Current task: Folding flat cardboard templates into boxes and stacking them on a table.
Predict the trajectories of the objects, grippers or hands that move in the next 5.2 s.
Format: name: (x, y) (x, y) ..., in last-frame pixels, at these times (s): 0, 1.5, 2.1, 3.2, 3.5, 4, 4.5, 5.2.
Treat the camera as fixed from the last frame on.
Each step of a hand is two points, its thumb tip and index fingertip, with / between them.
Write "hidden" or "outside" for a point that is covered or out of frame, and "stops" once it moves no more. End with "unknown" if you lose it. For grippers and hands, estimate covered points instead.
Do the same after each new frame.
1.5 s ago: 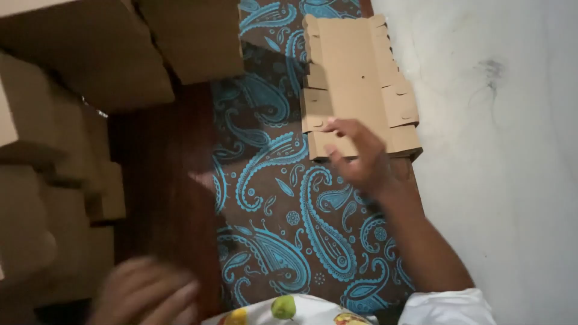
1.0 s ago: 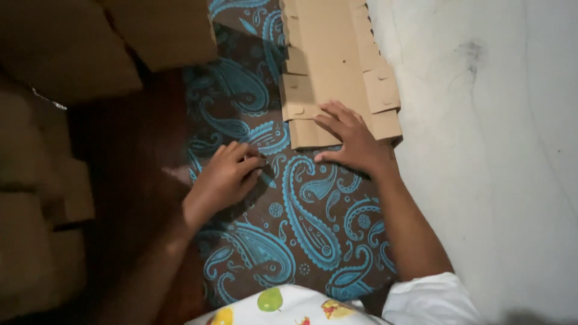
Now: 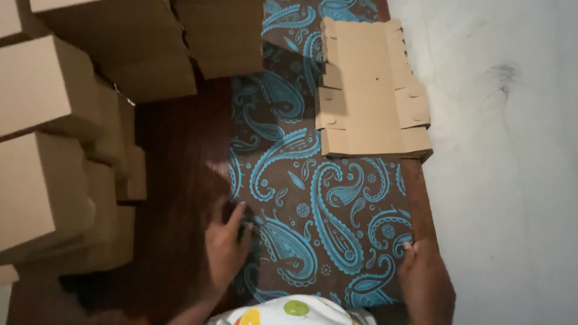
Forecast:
flat brown cardboard box template: (371, 87) (371, 87) (371, 87) (368, 90) (370, 88) (404, 87) (323, 113) (257, 187)
left hand: (247, 224)/(245, 204) (267, 180)/(263, 172) (260, 162)/(256, 163) (293, 178)/(301, 153) (318, 186)/(326, 158) (314, 187)/(326, 158) (261, 114)/(273, 108) (223, 115)/(238, 102)
right hand: (409, 244)/(412, 254) (339, 115)/(339, 112) (323, 162)/(321, 122) (361, 125)/(363, 125) (376, 120)/(378, 119) (423, 98)/(427, 99) (267, 218)/(247, 198) (230, 251)/(216, 225)

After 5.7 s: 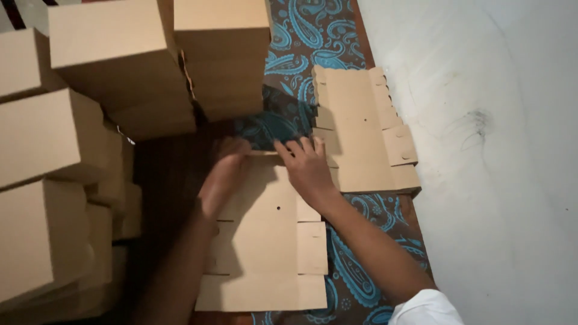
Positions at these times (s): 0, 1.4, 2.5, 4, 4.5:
left hand: (249, 157)/(246, 155) (259, 179)/(237, 181) (290, 235)/(293, 206) stops
right hand: (289, 158)/(276, 143) (295, 173)/(303, 166) (291, 169)/(291, 157) (294, 163)/(290, 155) (298, 161)/(288, 155)

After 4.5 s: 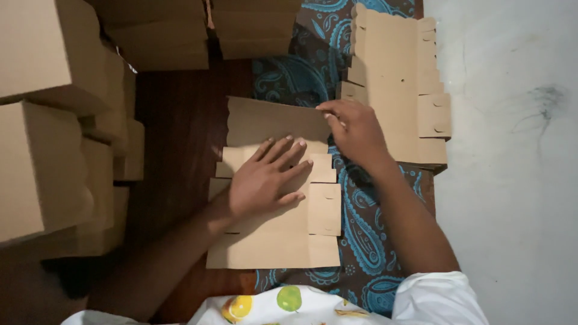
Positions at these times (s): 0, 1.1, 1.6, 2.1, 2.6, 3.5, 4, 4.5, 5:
flat brown cardboard box template: (275, 182) (276, 201) (276, 201) (278, 183) (276, 172) (274, 114) (275, 120) (273, 120) (277, 117)
left hand: (304, 197)/(311, 164) (274, 182)/(271, 168) (271, 179)/(265, 157) (205, 114)/(203, 90) (251, 151)/(266, 144) (212, 117)/(194, 88) (271, 159)/(266, 132) (257, 162)/(256, 135) (268, 165)/(269, 112)
right hand: (327, 116)/(317, 109) (294, 184)/(284, 156) (309, 223)/(288, 168) (329, 126)/(351, 86) (287, 274)/(263, 229) (275, 168)/(269, 133) (266, 187)/(272, 148) (293, 190)/(316, 171) (286, 186)/(280, 151)

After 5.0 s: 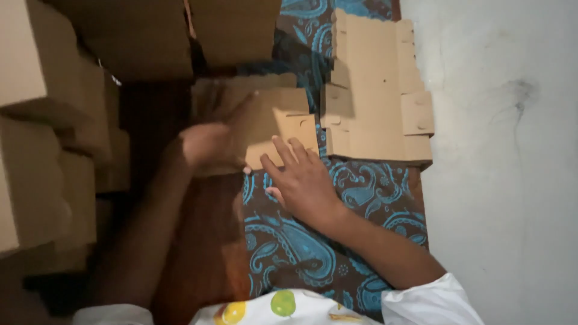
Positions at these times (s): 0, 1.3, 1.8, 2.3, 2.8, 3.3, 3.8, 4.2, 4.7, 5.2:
flat brown cardboard box template: (259, 125) (266, 143) (261, 146) (266, 180) stops
left hand: (254, 172)/(252, 120) (234, 204)/(246, 189) (251, 241)/(250, 197) (280, 158)/(282, 125) (298, 176)/(308, 136) (296, 150)/(293, 105) (298, 150)/(296, 103) (292, 148)/(293, 102) (294, 152)/(294, 113) (294, 150)/(295, 116)
right hand: (272, 191)/(264, 158) (280, 200)/(289, 204) (300, 209)/(303, 204) (295, 184)/(294, 170) (296, 95)/(303, 94) (294, 112)/(298, 98) (302, 112)/(315, 107) (294, 108)/(301, 98) (301, 106)/(304, 87) (299, 102)/(302, 105)

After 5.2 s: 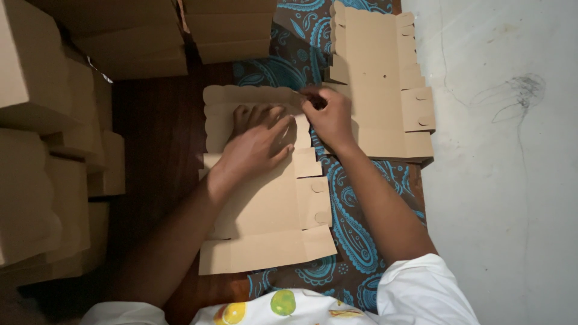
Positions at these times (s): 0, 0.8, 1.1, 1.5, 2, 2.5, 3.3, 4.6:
left hand: (295, 147)/(296, 112) (291, 150)/(293, 100) (293, 147)/(300, 97) (293, 151)/(295, 104) (293, 152)/(300, 104) (293, 151)/(299, 111) (293, 154)/(304, 123) (295, 151)/(299, 107)
right hand: (301, 97)/(303, 100) (297, 115)/(303, 88) (295, 121)/(300, 90) (302, 107)/(315, 104) (299, 106)/(303, 87) (306, 105)/(301, 94) (303, 105)/(301, 92) (298, 105)/(302, 91)

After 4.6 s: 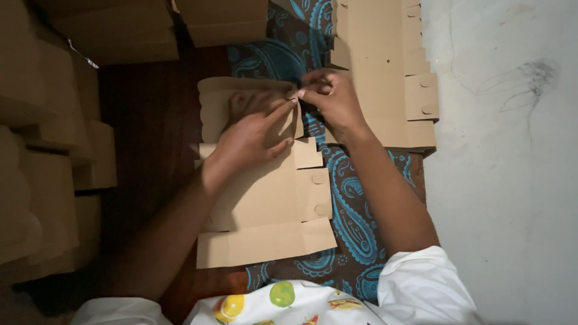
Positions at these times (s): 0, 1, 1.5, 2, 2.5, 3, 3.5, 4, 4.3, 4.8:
left hand: (293, 142)/(298, 95) (214, 79)/(205, 85) (223, 88)/(216, 79) (220, 82)/(216, 72) (223, 81)/(218, 79) (220, 81)/(217, 79) (221, 80)/(218, 77) (220, 79)/(215, 76) (223, 81)/(218, 81) (223, 82)/(219, 79)
right hand: (296, 92)/(301, 77) (271, 104)/(271, 87) (228, 127)/(236, 113) (241, 121)/(243, 111) (236, 130)/(238, 115) (230, 127)/(234, 111) (228, 128)/(232, 110) (232, 132)/(233, 112) (242, 128)/(240, 116) (240, 132)/(235, 119)

